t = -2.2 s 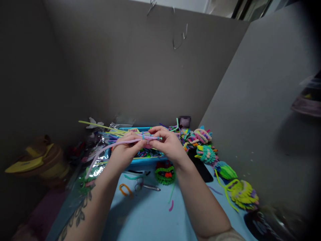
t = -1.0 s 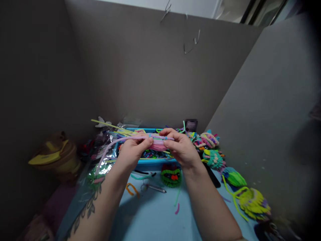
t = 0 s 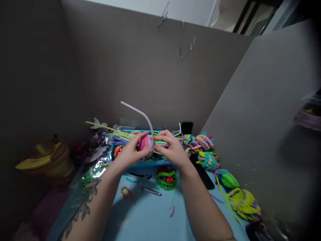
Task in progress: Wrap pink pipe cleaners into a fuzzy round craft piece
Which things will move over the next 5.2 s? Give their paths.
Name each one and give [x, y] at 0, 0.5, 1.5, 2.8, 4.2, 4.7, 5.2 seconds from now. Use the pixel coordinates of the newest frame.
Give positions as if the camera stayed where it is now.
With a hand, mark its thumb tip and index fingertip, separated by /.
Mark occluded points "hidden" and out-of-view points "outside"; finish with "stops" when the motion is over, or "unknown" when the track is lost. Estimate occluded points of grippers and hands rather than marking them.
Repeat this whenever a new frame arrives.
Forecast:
pink and lilac pipe cleaner craft piece: [147, 145] [152, 148] [152, 144] [142, 141] [155, 152] [153, 150] [152, 163]
left hand: [152, 149]/[149, 134] [155, 157]/[157, 139] [157, 155]/[154, 133] [144, 135]/[139, 131] [162, 160]/[162, 142] [159, 158]/[159, 139] [157, 174]/[165, 151]
right hand: [153, 146]/[152, 141] [162, 141]/[163, 141] [157, 137]/[160, 138] [151, 144]/[144, 140] [157, 146]/[160, 146] [157, 141]/[159, 142] [170, 136]/[164, 135]

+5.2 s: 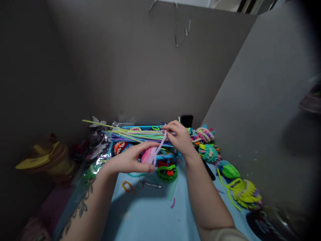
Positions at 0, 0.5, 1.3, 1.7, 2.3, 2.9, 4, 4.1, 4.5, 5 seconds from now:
pink and lilac pipe cleaner craft piece: [149, 157] [146, 145] [151, 145] [152, 147] [151, 146] [148, 143] [148, 143] [148, 143] [141, 137] [138, 135]
left hand: [154, 168]/[162, 145] [152, 157]/[153, 133] [151, 156]/[158, 136] [151, 154]/[159, 136] [147, 151]/[159, 135] [146, 150]/[155, 133] [149, 153]/[154, 132] [149, 153]/[153, 131] [147, 143]/[143, 125] [147, 141]/[140, 125]
right hand: [167, 130]/[161, 129] [162, 132]/[164, 131] [155, 138]/[160, 133] [156, 142]/[160, 140] [154, 143]/[160, 144] [153, 142]/[154, 139] [160, 136]/[152, 138] [159, 137]/[151, 138] [159, 143]/[146, 136] [149, 147]/[144, 152]

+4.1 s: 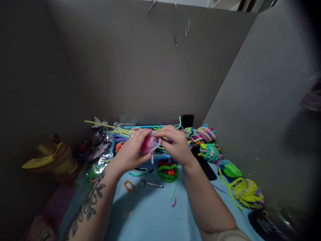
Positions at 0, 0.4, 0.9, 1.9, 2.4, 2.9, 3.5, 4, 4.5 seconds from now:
pink and lilac pipe cleaner craft piece: [148, 143] [142, 137] [139, 136] [146, 140] [147, 140] [148, 139] [147, 139] [146, 140] [149, 146]
left hand: [150, 152]/[154, 131] [148, 143]/[143, 125] [148, 141]/[141, 125] [152, 147]/[149, 129] [154, 147]/[151, 128] [154, 146]/[152, 129] [153, 145]/[151, 130] [154, 147]/[151, 129] [157, 152]/[157, 137]
right hand: [159, 137]/[152, 138] [159, 143]/[147, 136] [150, 147]/[145, 152] [149, 140]/[150, 135] [150, 138]/[151, 135] [151, 138]/[155, 131] [149, 140]/[152, 135] [153, 135]/[151, 136] [153, 136]/[154, 138]

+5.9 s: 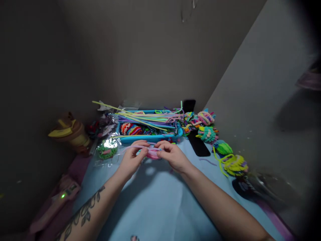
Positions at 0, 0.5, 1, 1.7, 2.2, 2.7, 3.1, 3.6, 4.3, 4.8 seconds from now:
pink and lilac pipe cleaner craft piece: [153, 153] [151, 168] [153, 169] [157, 171] [154, 173] [153, 172] [159, 158] [156, 172] stops
left hand: [148, 147]/[150, 147] [148, 163]/[149, 164] [151, 164]/[150, 169] [149, 168]/[148, 170] [150, 168]/[147, 172] [148, 164]/[148, 165] [154, 171]/[154, 175] [151, 171]/[152, 174] [152, 171]/[152, 178] [151, 169]/[152, 173]
right hand: [156, 152]/[159, 155] [152, 170]/[154, 172] [157, 169]/[160, 171] [166, 166]/[162, 164] [160, 167]/[157, 168] [159, 172]/[159, 172] [159, 169]/[159, 170] [160, 170]/[161, 173] [159, 172]/[160, 173] [158, 173]/[160, 175]

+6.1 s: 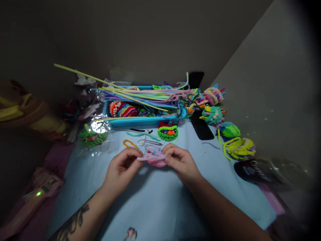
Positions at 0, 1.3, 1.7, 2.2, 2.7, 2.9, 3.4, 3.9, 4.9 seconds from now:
pink and lilac pipe cleaner craft piece: [155, 157] [154, 156] [152, 158] [152, 162] stops
left hand: [142, 159]/[142, 159] [141, 152]/[139, 151] [144, 155]/[139, 153] [141, 156]/[136, 152] [145, 158]/[137, 156] [143, 157]/[135, 155] [142, 154]/[137, 152] [144, 156]/[138, 154] [143, 156]/[146, 155]
right hand: [164, 158]/[164, 160] [158, 159]/[159, 161] [158, 162]/[158, 162] [162, 162]/[160, 164] [159, 164]/[157, 165] [157, 164]/[155, 165] [157, 161]/[155, 163] stops

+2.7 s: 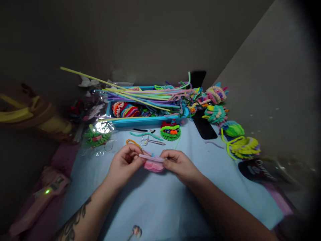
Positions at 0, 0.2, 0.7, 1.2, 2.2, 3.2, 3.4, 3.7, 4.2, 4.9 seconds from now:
pink and lilac pipe cleaner craft piece: [154, 163] [153, 163] [153, 161] [153, 161] [154, 161] [155, 159] [155, 158] [154, 156] [155, 149] [158, 148]
left hand: [148, 157]/[141, 156] [147, 156]/[139, 154] [145, 153]/[141, 151] [147, 155]/[141, 153] [146, 155]/[150, 154] [145, 156]/[148, 155] [148, 158]/[150, 156] [149, 160]/[149, 155] [154, 165]/[155, 167] [152, 157]/[147, 153]

